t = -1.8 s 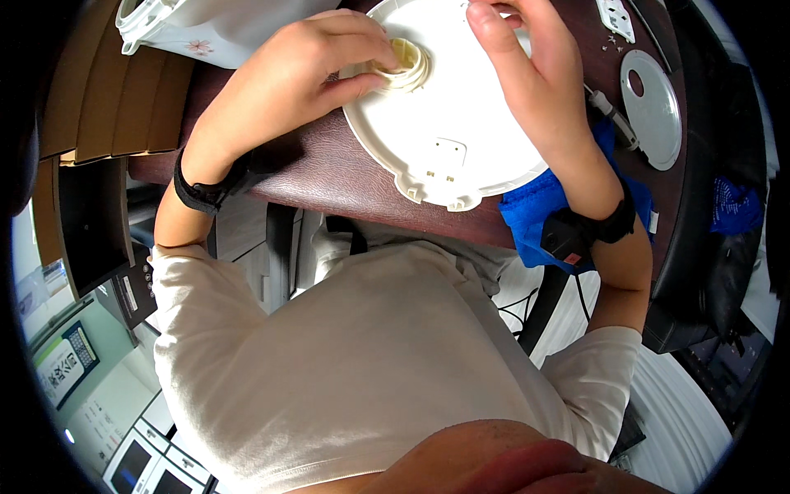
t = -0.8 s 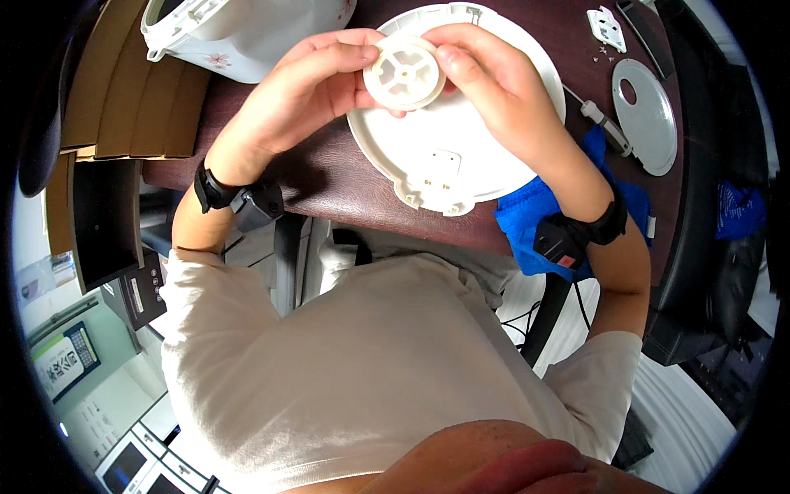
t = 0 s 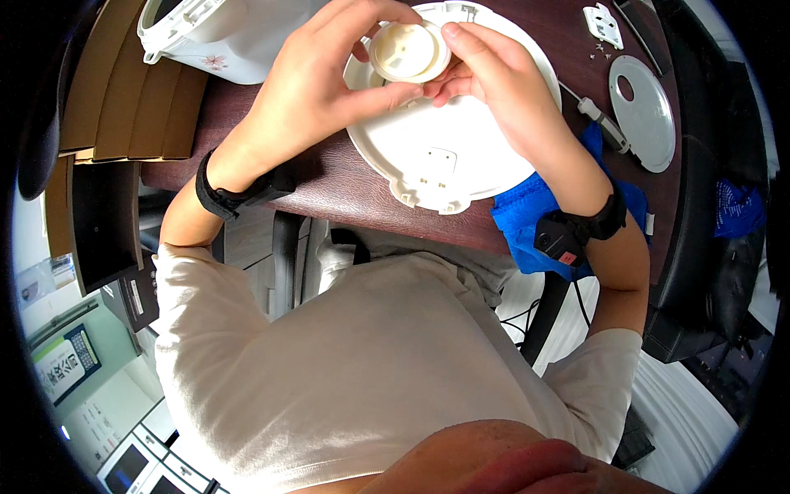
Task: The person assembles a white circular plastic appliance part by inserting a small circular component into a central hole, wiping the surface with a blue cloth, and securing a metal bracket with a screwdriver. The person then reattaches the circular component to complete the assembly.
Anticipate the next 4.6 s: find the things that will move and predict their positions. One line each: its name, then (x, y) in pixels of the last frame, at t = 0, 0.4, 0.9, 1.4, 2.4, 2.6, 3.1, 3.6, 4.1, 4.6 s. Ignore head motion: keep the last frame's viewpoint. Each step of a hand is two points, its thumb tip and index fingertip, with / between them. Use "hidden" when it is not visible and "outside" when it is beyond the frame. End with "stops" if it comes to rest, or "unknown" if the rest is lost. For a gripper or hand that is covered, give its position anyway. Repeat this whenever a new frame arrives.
small cream plastic valve cap: (409, 51) (387, 54) (394, 73) (392, 74) (389, 75) (388, 75) (387, 72) (377, 68) (371, 54) (352, 43)
left hand: (410, 87)/(419, 18) (395, 87)/(412, 28) (393, 97)/(409, 50) (396, 96)/(404, 49) (406, 88)/(397, 56) (399, 89)/(400, 54) (400, 88)/(390, 51) (394, 80)/(381, 44) (372, 47)/(360, 33) (338, 27)/(350, 29)
right hand: (445, 30)/(418, 46) (440, 32)/(419, 50) (444, 27)/(426, 44) (453, 18)/(436, 42) (454, 12)/(432, 38) (452, 12)/(430, 38) (449, 9)/(430, 37) (441, 14)/(424, 41) (431, 50)/(423, 67) (434, 50)/(429, 70)

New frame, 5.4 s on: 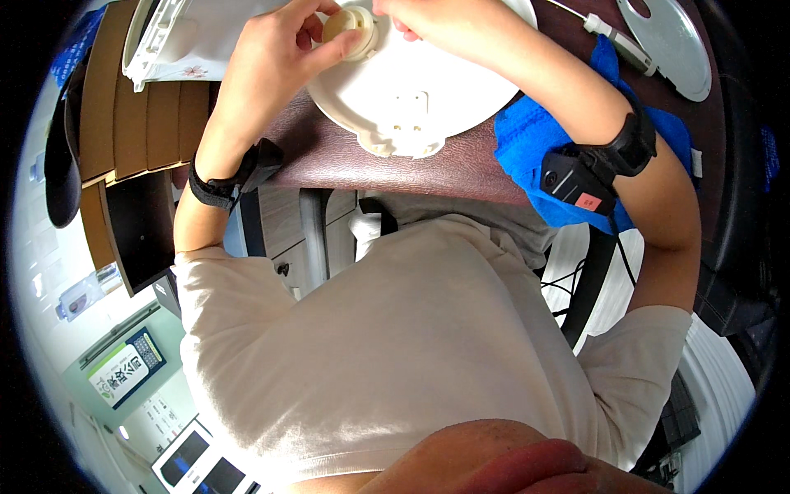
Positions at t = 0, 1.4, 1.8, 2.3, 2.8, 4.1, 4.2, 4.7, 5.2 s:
left hand: (355, 38)/(340, 13) (353, 50)/(336, 23) (356, 50)/(338, 11) (352, 49)/outside (346, 7)/outside (349, 48)/(374, 14) (349, 48)/(376, 14) (360, 52)/(366, 3) (361, 50)/(360, 1)
right hand: outside/(393, 13) outside/(386, 11) (383, 24)/(395, 29) (384, 23)/(384, 22) (383, 8)/(384, 13) outside stops

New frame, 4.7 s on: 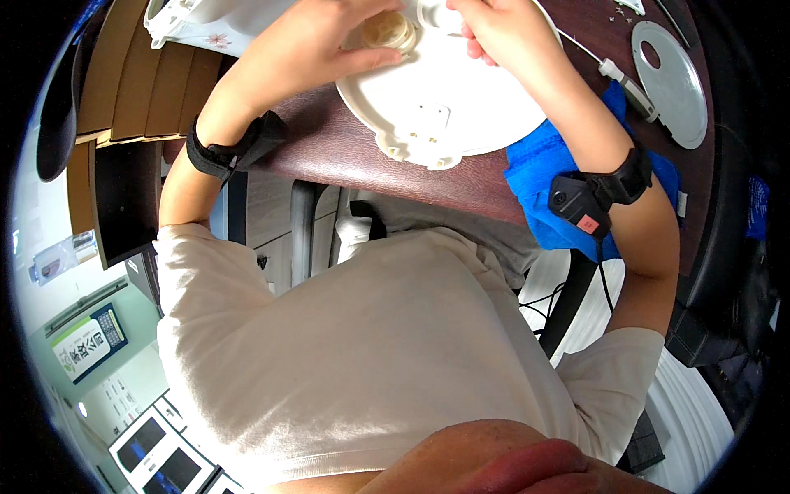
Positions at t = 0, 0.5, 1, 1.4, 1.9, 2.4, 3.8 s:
small cream plastic valve cap: (388, 32) (385, 31) (385, 23) (385, 21) (363, 1) (360, 25) (324, 77)
translucent white sealing ring: (438, 15) (436, 15) (435, 15) (434, 13) (419, 20) (412, 30) (403, 33)
left hand: (390, 55)/(406, 9) (391, 53)/(400, 6) (395, 45)/outside (412, 28)/(387, 5) outside (328, 16)/(358, 4) (321, 88)/(358, 36)
right hand: outside/(451, 17) outside/(450, 18) outside/(447, 18) outside/(449, 17) outside/(427, 23) (407, 6)/(409, 17) (383, 5)/(394, 7)

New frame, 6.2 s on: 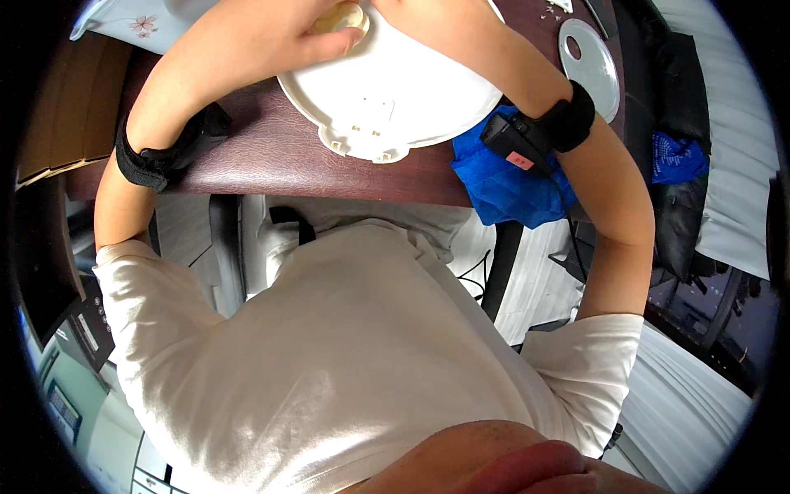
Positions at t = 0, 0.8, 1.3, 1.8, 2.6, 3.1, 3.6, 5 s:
small cream plastic valve cap: (341, 22) (326, 15) (321, 16) (322, 26) (326, 20) (326, 20) (322, 20) outside
large round white plastic lid: (391, 47) (391, 47) (395, 39) (393, 39) (386, 33) (385, 31) (385, 32) (376, 20)
left hand: (360, 35)/(353, 0) (337, 25)/outside (326, 32)/outside (330, 41)/(319, 14) (323, 30)/(327, 7) (343, 17)/(314, 5) (336, 27)/(322, 6) outside
right hand: outside outside (502, 16)/(516, 40) (500, 28)/(506, 52) (493, 33)/(500, 57) (486, 35)/(497, 64) (483, 40)/(496, 66) (534, 84)/(534, 106)

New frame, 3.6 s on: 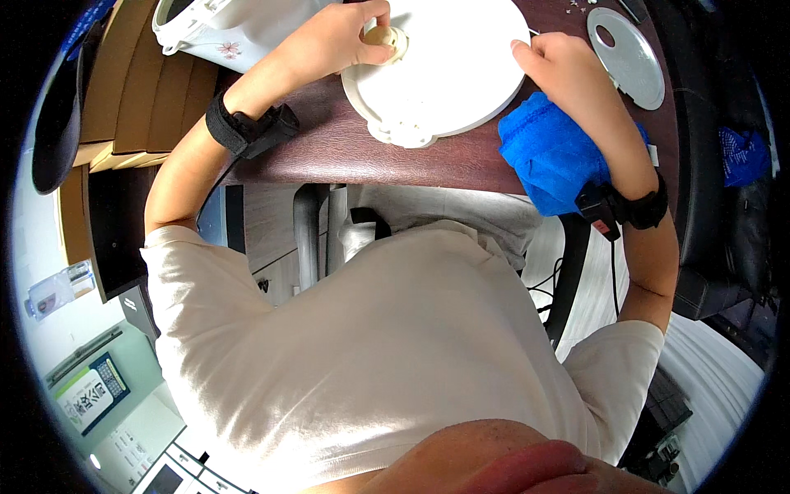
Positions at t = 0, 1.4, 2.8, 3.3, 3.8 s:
small cream plastic valve cap: (384, 43) (394, 11) (417, 6) (425, 44) (425, 44)
large round white plastic lid: (436, 49) (425, 39) (419, 56) stops
left hand: (395, 49)/(381, 32) (410, 14)/outside (413, 11)/outside (385, 34)/(383, 8) (373, 138)/(394, 120)
right hand: (516, 44)/(537, 68) (570, 79)/(579, 102) (623, 169)/(617, 189) (626, 167)/(626, 176) (556, 175)/(567, 118)

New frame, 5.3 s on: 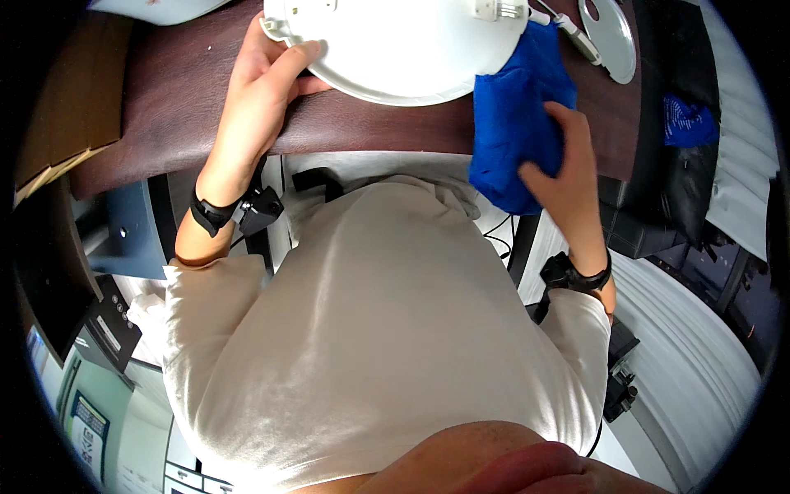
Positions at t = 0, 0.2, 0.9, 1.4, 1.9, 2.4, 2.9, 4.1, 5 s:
large round white plastic lid: (400, 20) (410, 30) (401, 23) (413, 31) (413, 18) (409, 22) (410, 21) (408, 26) (409, 32)
blue cloth: (520, 125) (564, 153) (437, 98) (505, 93) (450, 112) (485, 120) (460, 114) (450, 79) (476, 117)
left hand: (304, 42)/(302, 11) (301, 36)/(303, 6) (277, 11)/outside (292, 43)/(286, 8) (293, 42)/(286, 6) (296, 40)/(295, 2) (298, 42)/(290, 4) (292, 48)/outside (294, 49)/(294, 7)
right hand: (532, 164)/(545, 103) (611, 187)/(629, 123) (403, 117)/(368, 100) (504, 79)/(503, 73) (378, 84)/(357, 69) (444, 99)/(431, 88) (396, 108)/(378, 94) (410, 56)/(393, 8) (481, 125)/(469, 87)

